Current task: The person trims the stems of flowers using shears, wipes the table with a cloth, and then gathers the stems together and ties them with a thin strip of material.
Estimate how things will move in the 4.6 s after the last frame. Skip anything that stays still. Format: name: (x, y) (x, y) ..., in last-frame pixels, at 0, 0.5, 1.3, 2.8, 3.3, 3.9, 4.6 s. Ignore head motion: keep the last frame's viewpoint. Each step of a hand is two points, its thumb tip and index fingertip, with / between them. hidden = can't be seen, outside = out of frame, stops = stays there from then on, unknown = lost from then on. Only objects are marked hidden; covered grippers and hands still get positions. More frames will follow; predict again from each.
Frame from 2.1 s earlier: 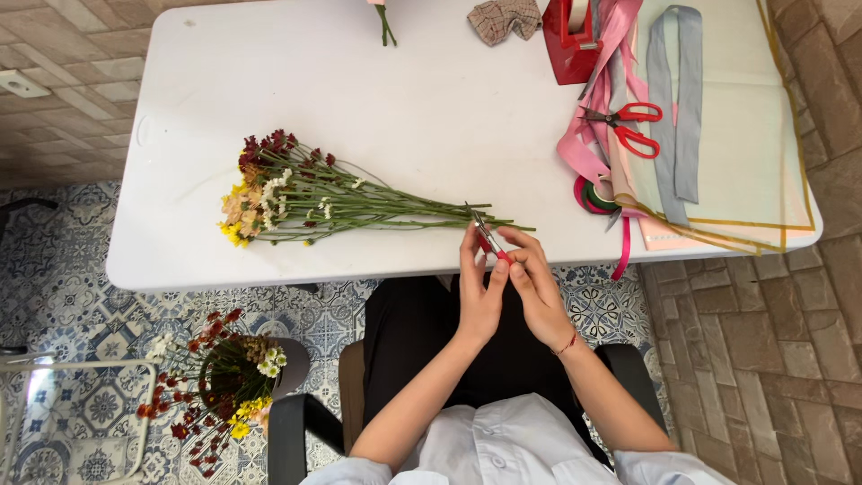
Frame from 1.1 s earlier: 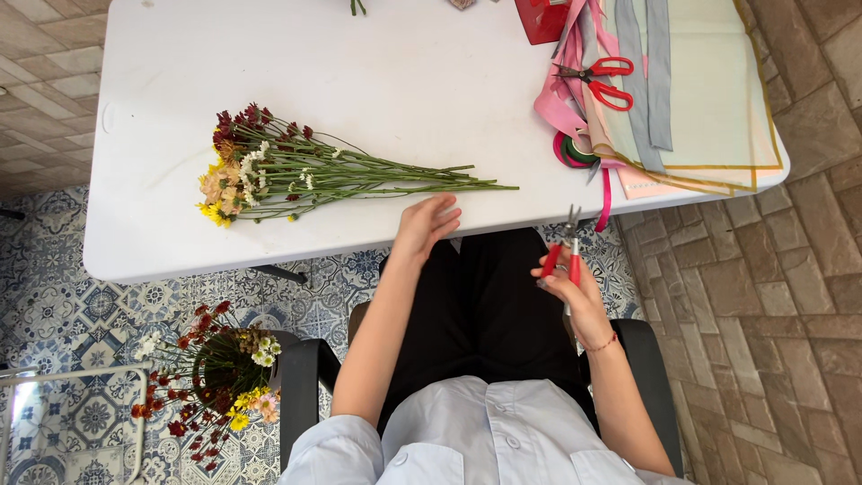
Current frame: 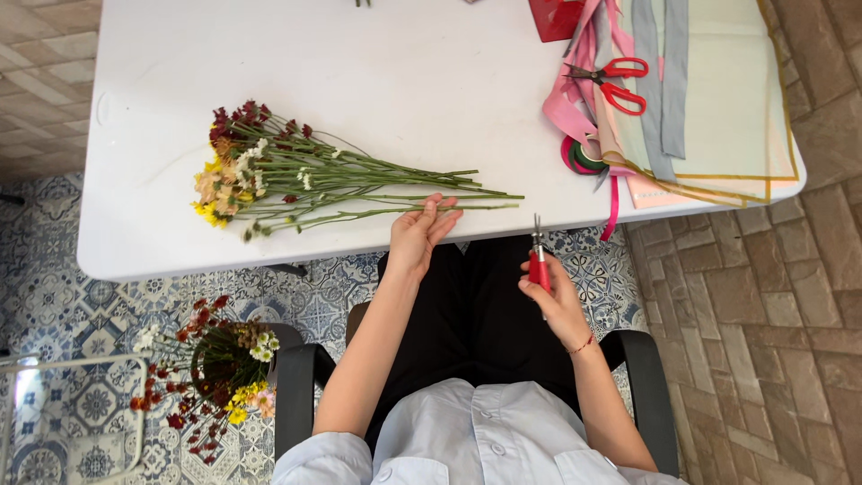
red-handled pruning shears: (539, 260) (530, 241) (536, 235) (548, 251) (537, 254) (518, 245) (505, 243)
flower stem with small white buds: (384, 212) (396, 201) (402, 195) (365, 102) (361, 91) (365, 97) (365, 97)
left hand: (433, 200)/(443, 196) (459, 195)/(471, 194) (472, 185)/(483, 185) (424, 101)/(422, 115) (418, 104)/(418, 113) (361, 180)/(377, 217) (377, 177)/(369, 184)
right hand: (520, 285)/(531, 253) (516, 259)/(521, 245) (526, 238)/(525, 244) (541, 267)/(533, 250) (528, 274)/(521, 255) (511, 268)/(505, 246) (498, 268)/(494, 244)

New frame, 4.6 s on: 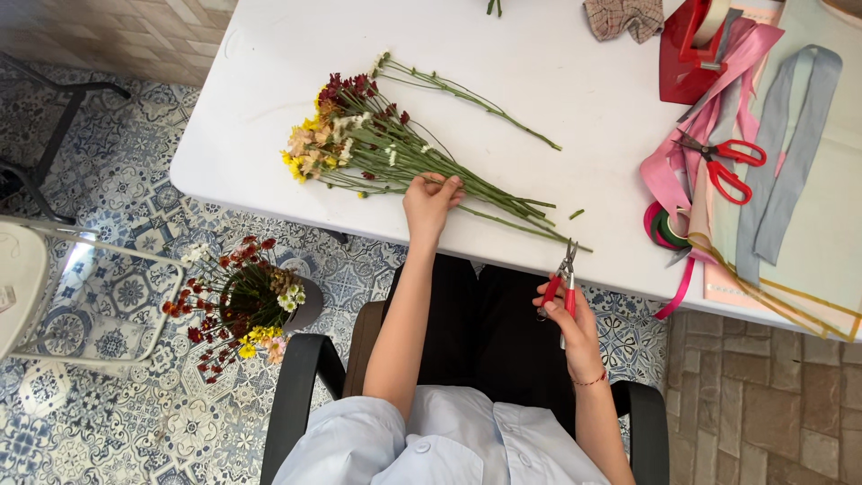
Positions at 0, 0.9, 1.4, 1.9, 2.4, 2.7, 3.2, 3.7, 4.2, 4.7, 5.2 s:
red-handled pruning shears: (562, 280) (502, 192) (508, 186) (555, 191) (580, 280) (577, 257) (580, 269) (574, 273) (586, 276) (606, 282) (606, 279)
white flower stem: (423, 167) (423, 168) (419, 151) (422, 129) (473, 144) (484, 160) (489, 177) (483, 178) (480, 155) (468, 101) (466, 102)
left hand: (458, 177)/(447, 180) (450, 181)/(450, 207) (443, 157)/(429, 162) (431, 122)/(428, 118) (485, 137)/(481, 134) (496, 155)/(493, 152) (510, 176)/(506, 175) (507, 179)/(502, 178) (508, 158)/(501, 156) (490, 97)/(478, 110) (488, 98)/(468, 117)
right hand: (547, 302)/(549, 277) (493, 222)/(496, 194) (497, 218)/(501, 187) (533, 220)/(543, 182) (568, 298)/(565, 276) (568, 263)/(561, 254) (572, 266)/(561, 272) (566, 270)/(558, 279) (585, 278)/(569, 269) (602, 296)/(586, 279) (601, 296)/(585, 279)

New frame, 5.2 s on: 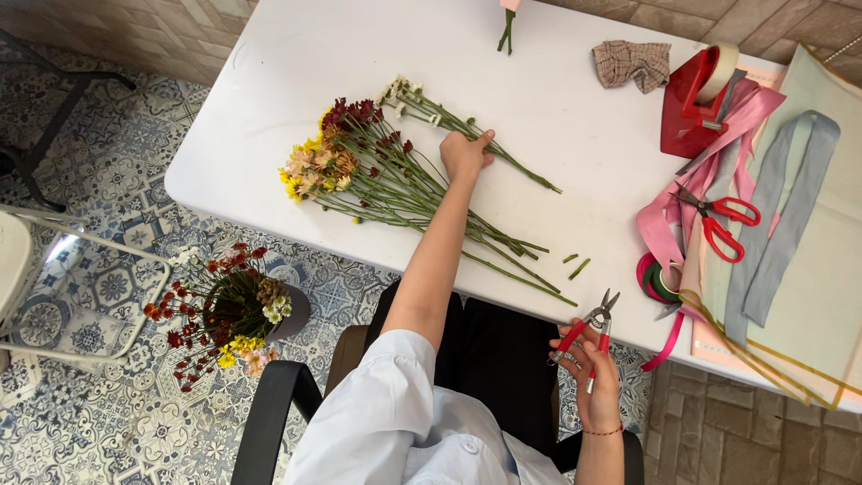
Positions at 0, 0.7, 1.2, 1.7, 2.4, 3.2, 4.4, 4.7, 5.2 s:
red-handled pruning shears: (593, 325) (565, 326) (537, 322) (529, 318) (577, 346) (567, 329) (599, 319) (585, 332) (579, 338)
peach flower stem: hidden (422, 225) (421, 226) (399, 217) (451, 242) (431, 226) (521, 187) (478, 221) (467, 224)
left hand: (491, 130)/(469, 147) (459, 181)/(446, 211) (423, 224)/(424, 234) (409, 212)/(414, 212) (457, 238)/(461, 236) (454, 227)/(456, 227) (534, 185)/(535, 185) (506, 229)/(507, 227) (499, 236)/(499, 236)
right hand: (587, 341)/(573, 321) (558, 342)/(546, 318) (533, 346)/(525, 316) (523, 340)/(515, 310) (561, 358)/(561, 342) (558, 328)/(554, 327) (585, 333)/(586, 313) (571, 343)/(574, 327) (566, 343)/(564, 336)

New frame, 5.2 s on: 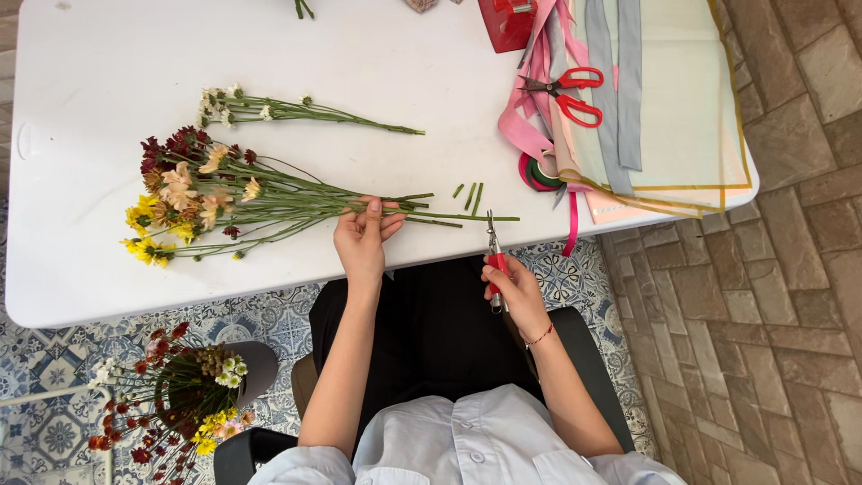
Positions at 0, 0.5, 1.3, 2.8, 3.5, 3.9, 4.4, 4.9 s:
red-handled pruning shears: (496, 256) (499, 254) (506, 247) (458, 259) (486, 252) stops
peach flower stem: (339, 203) (330, 201) (318, 114) (311, 104) stops
rust-orange flower stem: hidden hidden (320, 209) (317, 217) (319, 209) (341, 216) (348, 214) (333, 213)
left hand: (374, 201)/(377, 200) (369, 194)/(372, 193) (346, 108)/(342, 118) (294, 221)/(303, 215) (323, 207)/(327, 197) (350, 214)/(352, 203) (367, 210)/(365, 203) (364, 210)/(362, 204)
right hand: (486, 267)/(485, 260) (491, 262)/(485, 258) (501, 263)/(495, 250) (456, 285)/(448, 267) (474, 275)/(479, 246) (476, 265)/(479, 248) (475, 258)/(475, 257) (477, 259)/(475, 261)

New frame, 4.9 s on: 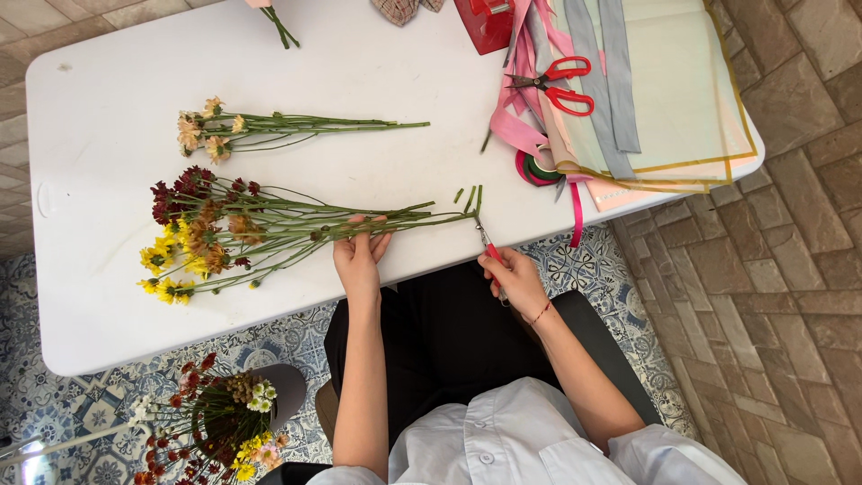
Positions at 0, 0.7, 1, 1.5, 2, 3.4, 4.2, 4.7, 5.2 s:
red-handled pruning shears: (489, 251) (509, 250) (506, 248) (492, 256) (465, 269) (490, 267) (496, 260) stops
rust-orange flower stem: (337, 230) (304, 122) (308, 128) (303, 133) (313, 144) stops
dark red flower stem: hidden (301, 209) (301, 209) (301, 209) (301, 209) (316, 219) (367, 256) (367, 254) (355, 258)
left hand: (366, 224)/(363, 218) (319, 122)/(315, 139) (322, 131)/(334, 145) (316, 148)/(323, 164) (291, 204)/(289, 242) (349, 221)/(323, 214) (395, 245)/(377, 248) stops
right hand: (481, 258)/(480, 260) (508, 265)/(496, 255) (505, 269)/(495, 255) (492, 278)/(484, 259) (469, 294)/(458, 279) (485, 296)/(479, 266) (489, 276)/(487, 264) (487, 268)/(486, 265) (488, 269)/(488, 267)

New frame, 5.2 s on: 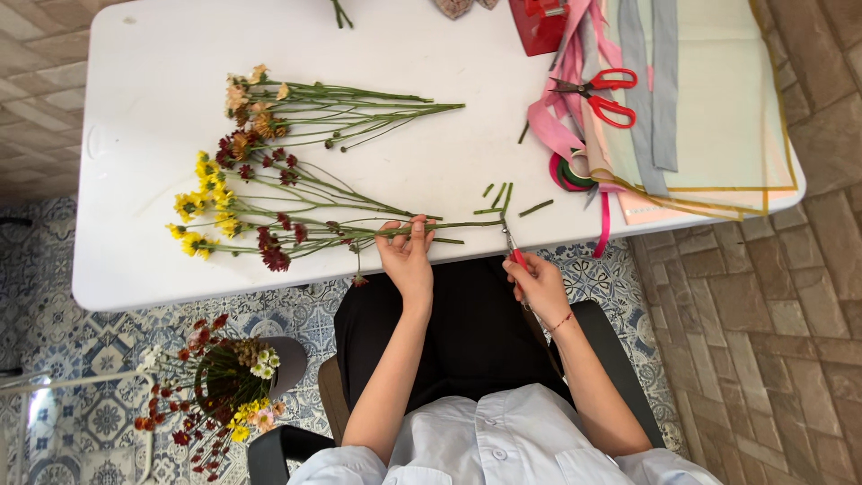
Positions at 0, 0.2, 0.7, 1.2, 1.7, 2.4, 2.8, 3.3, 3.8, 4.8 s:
red-handled pruning shears: (516, 253) (514, 256) (569, 244) (544, 212) (536, 210) (532, 210) (559, 221) (569, 233) (569, 231) (499, 279)
dark red flower stem: (380, 233) (380, 233) (443, 199) (495, 208) (497, 207) (490, 216) (435, 169) (314, 99) stops
yellow flower stem: (321, 244) (321, 244) (321, 244) (321, 244) (321, 244) (321, 244) (321, 244) (321, 244) (321, 244) (300, 250)
left hand: (417, 224)/(400, 225) (418, 223)/(400, 224) (467, 235)/(459, 213) (494, 246)/(476, 206) (494, 248)/(485, 221) (482, 250)/(477, 225) (451, 198)/(430, 164) (339, 87)/(325, 89) (355, 110)/(363, 114) (327, 244)/(334, 241)
right hand: (508, 263)/(508, 263) (504, 263)/(505, 261) (552, 269)/(562, 234) (550, 230)/(562, 191) (548, 227)/(552, 187) (528, 234)/(551, 189) (541, 257)/(566, 205) (555, 261)/(573, 219) (553, 258)/(571, 217) (491, 306)/(497, 258)

